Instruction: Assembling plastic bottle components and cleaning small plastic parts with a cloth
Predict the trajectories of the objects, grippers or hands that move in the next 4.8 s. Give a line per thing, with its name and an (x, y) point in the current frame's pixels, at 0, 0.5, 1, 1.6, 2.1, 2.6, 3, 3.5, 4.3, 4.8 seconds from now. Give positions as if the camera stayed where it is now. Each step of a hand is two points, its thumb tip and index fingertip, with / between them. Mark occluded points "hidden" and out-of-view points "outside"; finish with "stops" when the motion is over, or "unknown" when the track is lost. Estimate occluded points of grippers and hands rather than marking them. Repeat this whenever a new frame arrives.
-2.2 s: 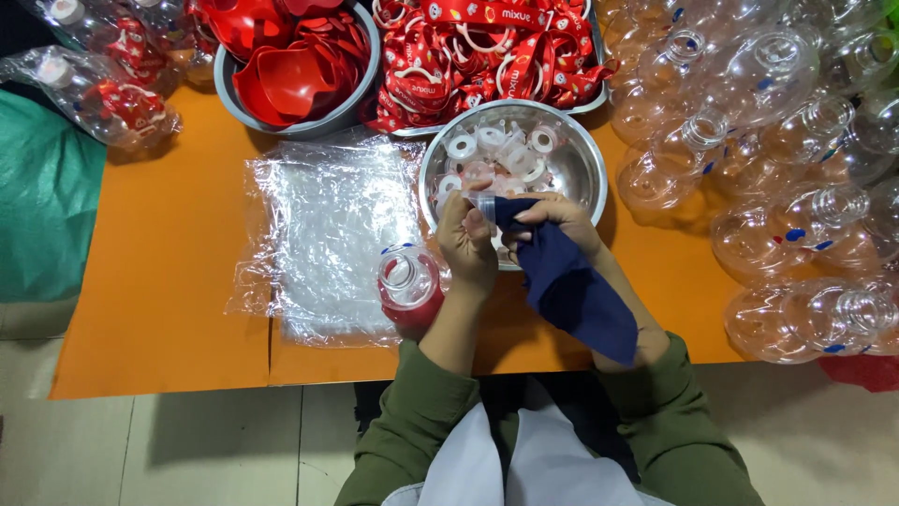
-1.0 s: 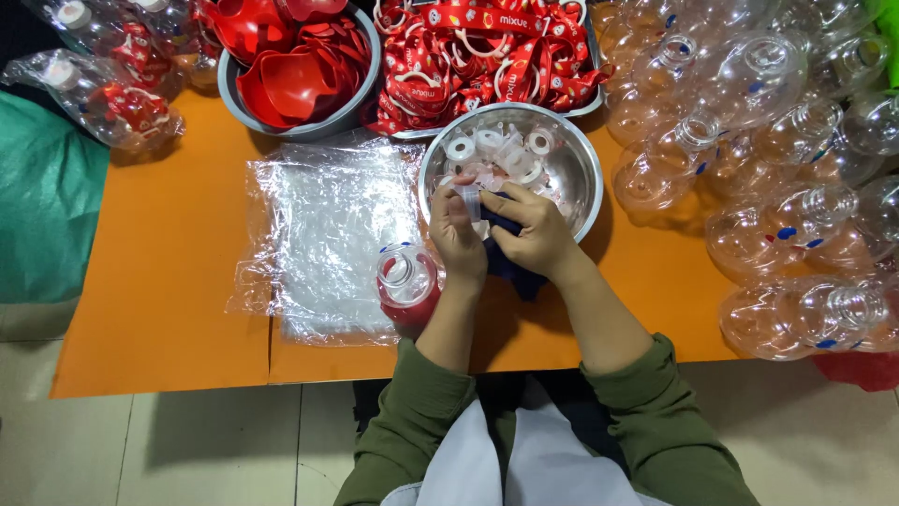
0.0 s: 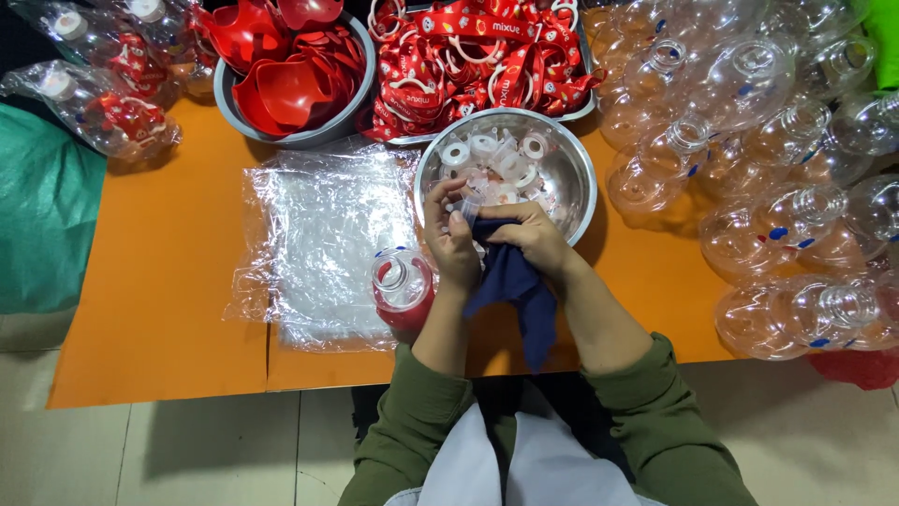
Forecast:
dark blue cloth: (514, 281) (490, 253) (497, 262) (488, 236) (487, 242) (494, 258) (495, 259) (502, 242) (495, 238) (506, 233)
translucent plastic bottle cap: (466, 209) (457, 205) (461, 212) (464, 225) (464, 228) (465, 233) (468, 230) (477, 213) (469, 213) (479, 209)
left hand: (456, 211)/(458, 179) (437, 202)/(443, 177) (436, 203)/(443, 174) (430, 220)/(472, 194) (436, 214)/(475, 199) (433, 228)/(470, 200) (439, 226)/(472, 199) (449, 201)/(471, 180) (461, 212)/(465, 200) (476, 214)/(478, 191)
right hand: (489, 236)/(472, 211) (492, 227)/(459, 208) (483, 229)/(461, 213) (477, 236)/(467, 217) (475, 241)/(464, 232) (479, 234)/(477, 217) (480, 227)/(477, 210) (490, 213)/(491, 199) (481, 226)/(477, 216) (493, 227)/(492, 217)

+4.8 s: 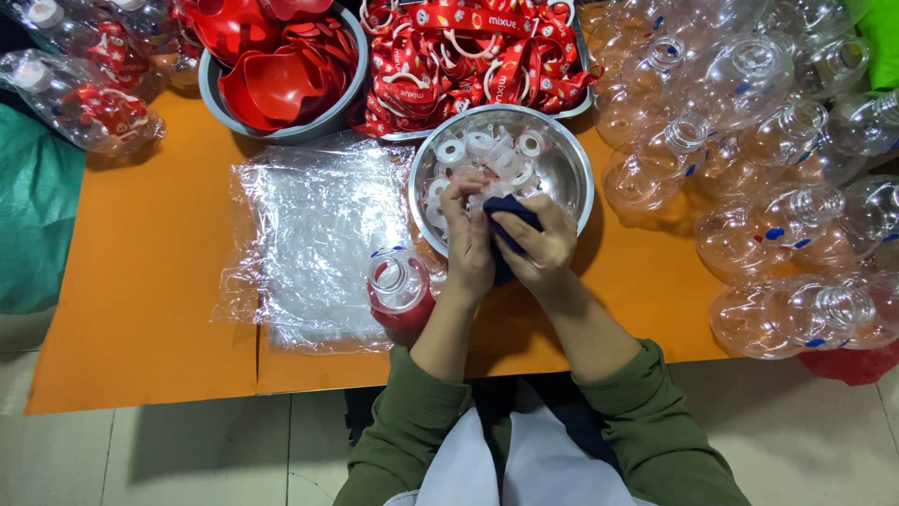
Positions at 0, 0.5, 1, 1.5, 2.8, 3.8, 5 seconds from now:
dark blue cloth: (507, 232) (508, 233) (503, 237) (508, 241) (508, 255) (509, 243) (509, 262)
left hand: (477, 213)/(478, 189) (475, 209)/(484, 194) (473, 210)/(485, 203) (481, 211)/(487, 210) (478, 228)/(474, 205) (463, 213)/(456, 157) (463, 206)/(456, 167)
right hand: (494, 226)/(493, 215) (492, 217)/(494, 205) (492, 219)/(491, 209) (506, 210)/(504, 201) (500, 212)/(499, 205) (499, 208)/(502, 202) (498, 221)/(490, 209)

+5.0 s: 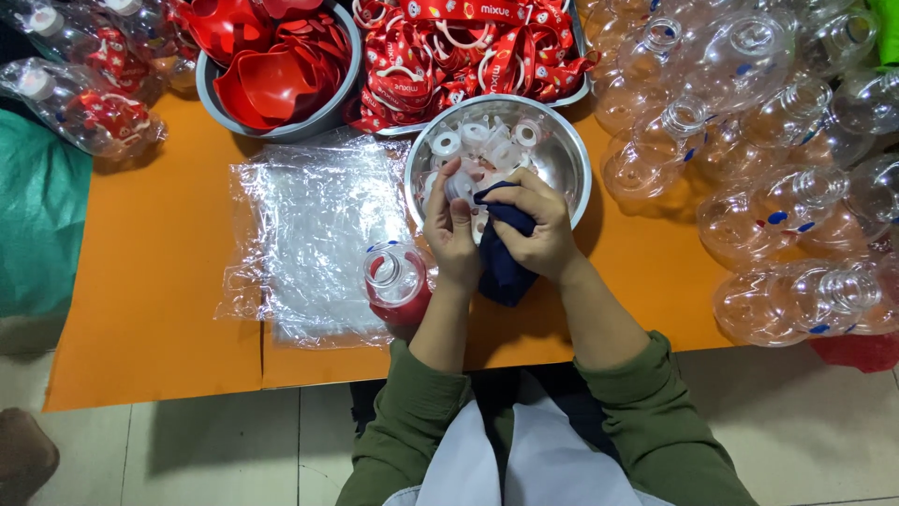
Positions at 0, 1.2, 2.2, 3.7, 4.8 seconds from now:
dark blue cloth: (504, 253) (520, 251) (510, 250) (488, 221) (494, 217)
translucent plastic bottle cap: (462, 190) (486, 189) (469, 187) (469, 209) (469, 207)
left hand: (455, 198)/(449, 159) (505, 205)/(475, 170) (474, 196)/(454, 163) (443, 177)/(477, 206) (438, 187)/(468, 215)

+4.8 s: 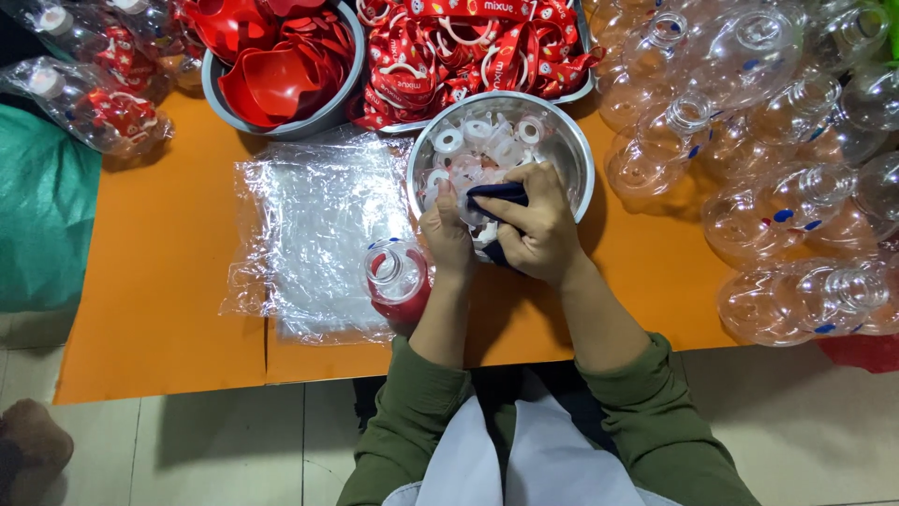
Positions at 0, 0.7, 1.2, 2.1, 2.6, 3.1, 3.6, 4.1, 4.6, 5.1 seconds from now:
dark blue cloth: (497, 215) (510, 236) (478, 300) (499, 296) stops
translucent plastic bottle cap: (473, 205) (448, 182) (452, 183) (458, 178) (456, 175) (444, 178) stops
left hand: (442, 185)/(473, 213) (416, 185)/(444, 168) (432, 186)/(439, 180) (434, 177)/(434, 173) (432, 176)/(435, 173) (421, 177)/(420, 176) (420, 177)/(418, 174) (419, 178)/(419, 174) stops
right hand: (504, 216)/(478, 202) (541, 237)/(527, 222) (482, 304)/(475, 296) (511, 242)/(501, 239) (511, 229)/(509, 202) (488, 200)/(470, 165) (488, 206)/(473, 161) (526, 200)/(516, 172) (486, 189)/(479, 182) (479, 188)/(484, 188)

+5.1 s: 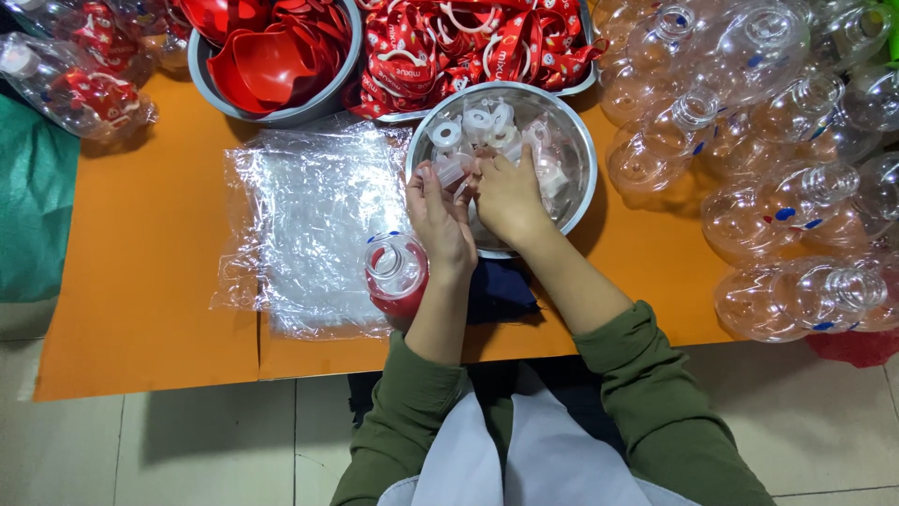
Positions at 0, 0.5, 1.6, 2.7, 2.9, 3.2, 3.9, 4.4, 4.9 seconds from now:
translucent plastic bottle cap: (449, 170) (452, 171) (462, 163) (469, 164) (467, 164) (466, 164) (472, 173) (460, 168) (473, 171)
left hand: (423, 170)/(426, 166) (427, 174)/(429, 167) (449, 174)/(448, 152) (477, 182)/(447, 148) (470, 180)/(443, 151) (469, 180)/(444, 153) (475, 184)/(456, 156) (455, 178)/(443, 157) (470, 180)/(455, 170)
right hand: (478, 183)/(483, 183) (474, 182)/(485, 187) (484, 176)/(490, 154) (480, 167)/(472, 169) (480, 170)/(472, 171) (481, 169)/(472, 170) (480, 180)/(476, 162) (473, 180)/(478, 139) (483, 175)/(479, 151)

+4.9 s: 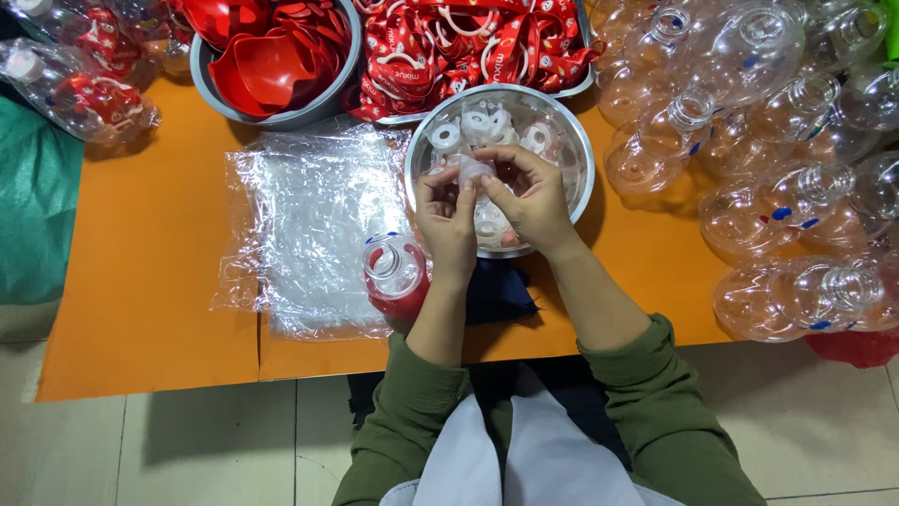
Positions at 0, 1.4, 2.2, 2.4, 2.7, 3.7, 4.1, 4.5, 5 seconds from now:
translucent plastic bottle cap: (472, 171) (477, 170) (475, 170) (475, 171) (477, 167) (479, 158) (478, 157) (458, 160) (457, 160)
left hand: (469, 181)/(455, 171) (474, 180)/(464, 161) (467, 180)/(461, 161) (467, 178)/(457, 160) (472, 176)/(461, 160) (480, 175)/(457, 144) (471, 171)/(456, 146) (449, 169)/(430, 150) (451, 168)/(432, 149)
right hand: (482, 176)/(478, 152) (479, 183)/(478, 153) (478, 183)/(471, 152) (478, 184)/(468, 157) (484, 176)/(474, 154) (493, 161)/(489, 153) (484, 167)/(488, 159) (496, 171)/(494, 170) (477, 195)/(475, 184)

